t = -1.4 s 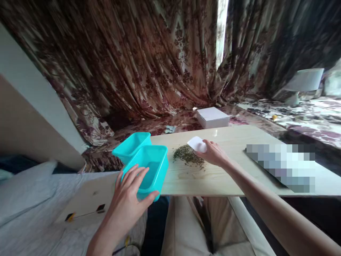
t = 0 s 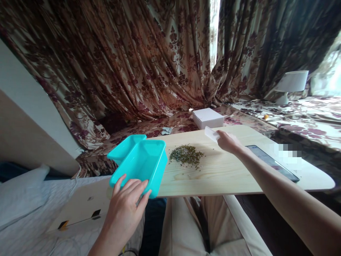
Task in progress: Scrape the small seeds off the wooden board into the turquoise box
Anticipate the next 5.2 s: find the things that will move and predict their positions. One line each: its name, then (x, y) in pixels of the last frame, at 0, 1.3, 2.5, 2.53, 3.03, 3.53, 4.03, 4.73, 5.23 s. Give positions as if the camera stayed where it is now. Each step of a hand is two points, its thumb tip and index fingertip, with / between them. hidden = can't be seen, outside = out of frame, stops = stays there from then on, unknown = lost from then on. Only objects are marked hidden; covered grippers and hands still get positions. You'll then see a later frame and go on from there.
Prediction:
turquoise plastic box: (141, 166) (134, 162) (121, 154) (121, 154) (132, 153) (150, 154) (169, 148) (201, 167) (198, 183)
white scraper card: (212, 134) (193, 139) (159, 147) (159, 147) (173, 159) (187, 147) (208, 127) (207, 130) (215, 152)
left hand: (149, 189)/(150, 184) (142, 187)/(145, 182) (128, 178)/(129, 172) (128, 178)/(129, 172) (142, 177)/(142, 172) (159, 179)/(159, 172) (184, 168)/(185, 164) (179, 163)/(179, 151) (175, 169)/(172, 154)
right hand: (219, 141)/(214, 135) (201, 141)/(195, 138) (171, 142)/(164, 144) (171, 142)/(164, 144) (184, 160)/(177, 159) unknown

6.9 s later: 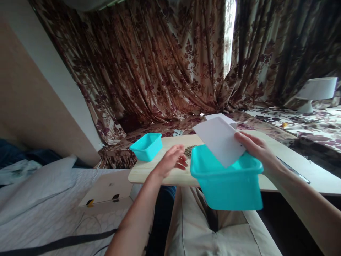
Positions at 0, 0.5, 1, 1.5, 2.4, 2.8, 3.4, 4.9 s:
turquoise plastic box: (226, 178) (247, 178) (294, 229) (248, 230) (244, 230) (243, 229) (242, 229) (232, 217)
turquoise plastic box: (147, 147) (146, 148) (175, 226) (189, 212) (188, 214) (189, 213) (188, 213) (181, 213)
white scraper card: (220, 140) (236, 135) (263, 179) (243, 195) (244, 213) (244, 211) (241, 214) (228, 158)
left hand: (181, 148)/(181, 147) (152, 150)/(150, 146) (170, 212)/(177, 201) (208, 230)/(206, 223) outside/(218, 220) outside/(218, 218) outside/(220, 227) (216, 243)/(209, 237)
right hand: (233, 133)/(231, 139) (250, 128)/(246, 132) (274, 179)/(273, 172) (258, 192)/(252, 198) (262, 207)/(260, 218) (260, 202)/(259, 214) (255, 206)/(253, 215) (237, 160)/(237, 159)

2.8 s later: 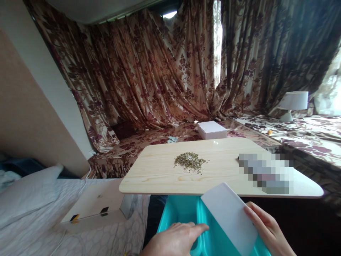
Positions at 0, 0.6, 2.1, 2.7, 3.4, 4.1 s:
turquoise plastic box: (229, 235) (229, 235) (221, 224) (227, 226) (222, 223) (217, 222)
turquoise plastic box: (179, 221) (179, 222) (171, 221) (176, 220) (173, 219) (170, 218)
white scraper card: (230, 216) (228, 220) (217, 165) (215, 167) stops
left hand: outside/(208, 225) outside/(209, 235) (206, 252)/(199, 246) (210, 250)/(204, 242) (207, 247)/(200, 239) (202, 246)/(197, 239)
right hand: (243, 207)/(243, 219) (240, 210)/(239, 220) (224, 166)/(225, 165) (221, 165)/(222, 163) stops

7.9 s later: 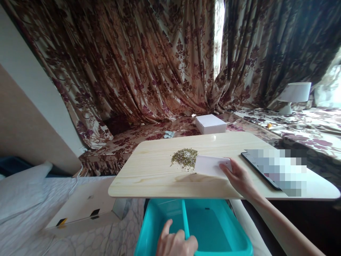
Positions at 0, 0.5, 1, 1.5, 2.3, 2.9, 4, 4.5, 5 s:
turquoise plastic box: (215, 229) (212, 231) (219, 234) (221, 234) (224, 234) (223, 235) (220, 233) stops
white scraper card: (213, 167) (210, 168) (217, 186) (218, 164) (216, 165) (217, 166) (220, 174) (215, 164) (215, 165)
left hand: (189, 248)/(192, 250) outside/(190, 251) outside unknown
right hand: (220, 164)/(220, 164) (217, 165)/(217, 165) (226, 179)/(226, 179) (224, 160)/(224, 161) (223, 161)/(222, 159) (225, 162)/(224, 164) (229, 170)/(229, 171) (221, 161)/(221, 162) (219, 159)/(220, 162)

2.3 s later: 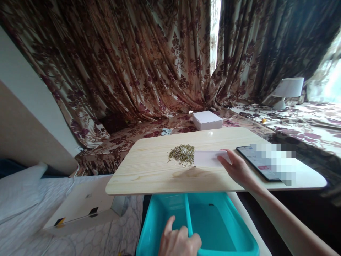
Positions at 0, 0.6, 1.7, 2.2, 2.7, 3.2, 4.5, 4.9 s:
turquoise plastic box: (220, 225) (218, 225) (215, 224) (215, 224) stops
white scraper card: (212, 159) (212, 161) (216, 168) (210, 159) (210, 159) (211, 159) (210, 160) (208, 160)
left hand: (193, 246)/(195, 247) outside/(195, 247) outside/(192, 245) outside/(192, 246) stops
right hand: (219, 156)/(217, 154) (220, 157)/(220, 158) (224, 164)/(224, 165) (216, 155)/(216, 156) (215, 154)/(216, 156) (216, 154)/(218, 158) (215, 157)/(220, 162) (213, 156)/(217, 160)

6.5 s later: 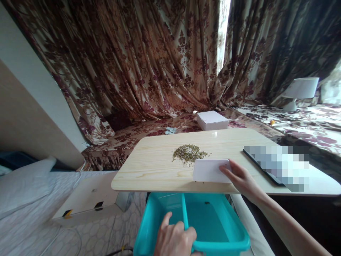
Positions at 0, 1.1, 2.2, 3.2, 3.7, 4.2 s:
turquoise plastic box: (214, 223) (254, 230) (244, 229) (244, 226) (242, 226) (239, 225)
turquoise plastic box: (161, 223) (191, 224) (183, 224) (185, 224) (184, 223) (181, 224)
white scraper card: (212, 171) (222, 164) (215, 162) (211, 167) (204, 178) (205, 178)
left hand: (198, 253)/(193, 243) outside/(227, 246) outside/(218, 245) outside/(219, 243) outside/(217, 241) outside/(214, 243)
right hand: (220, 166)/(221, 169) (231, 164)/(228, 161) (223, 160)/(222, 159) (220, 166)/(218, 164) (214, 177)/(212, 174) (216, 177)/(213, 174)

